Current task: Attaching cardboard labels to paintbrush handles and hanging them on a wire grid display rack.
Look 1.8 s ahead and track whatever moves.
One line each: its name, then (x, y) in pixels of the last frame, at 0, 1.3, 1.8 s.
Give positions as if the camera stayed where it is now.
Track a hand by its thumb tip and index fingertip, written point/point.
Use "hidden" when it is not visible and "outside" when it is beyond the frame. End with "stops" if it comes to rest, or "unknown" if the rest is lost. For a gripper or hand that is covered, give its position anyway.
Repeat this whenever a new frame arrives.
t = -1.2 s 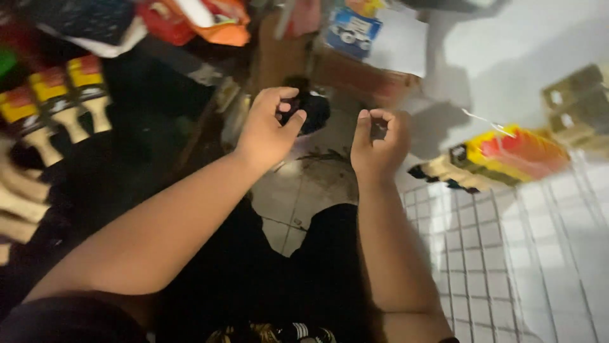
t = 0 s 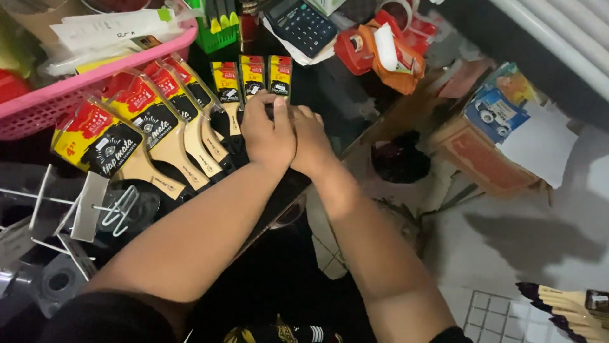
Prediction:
small paintbrush with yellow-red label: (280, 84) (347, 121) (380, 126)
small paintbrush with yellow-red label: (253, 82) (317, 104) (322, 111)
small paintbrush with yellow-red label: (227, 91) (295, 101) (298, 107)
left hand: (276, 99)/(274, 99) (337, 143)/(318, 128) (383, 128)/(380, 122)
right hand: (271, 132)/(272, 115) (350, 159)/(361, 145) (378, 182)/(392, 163)

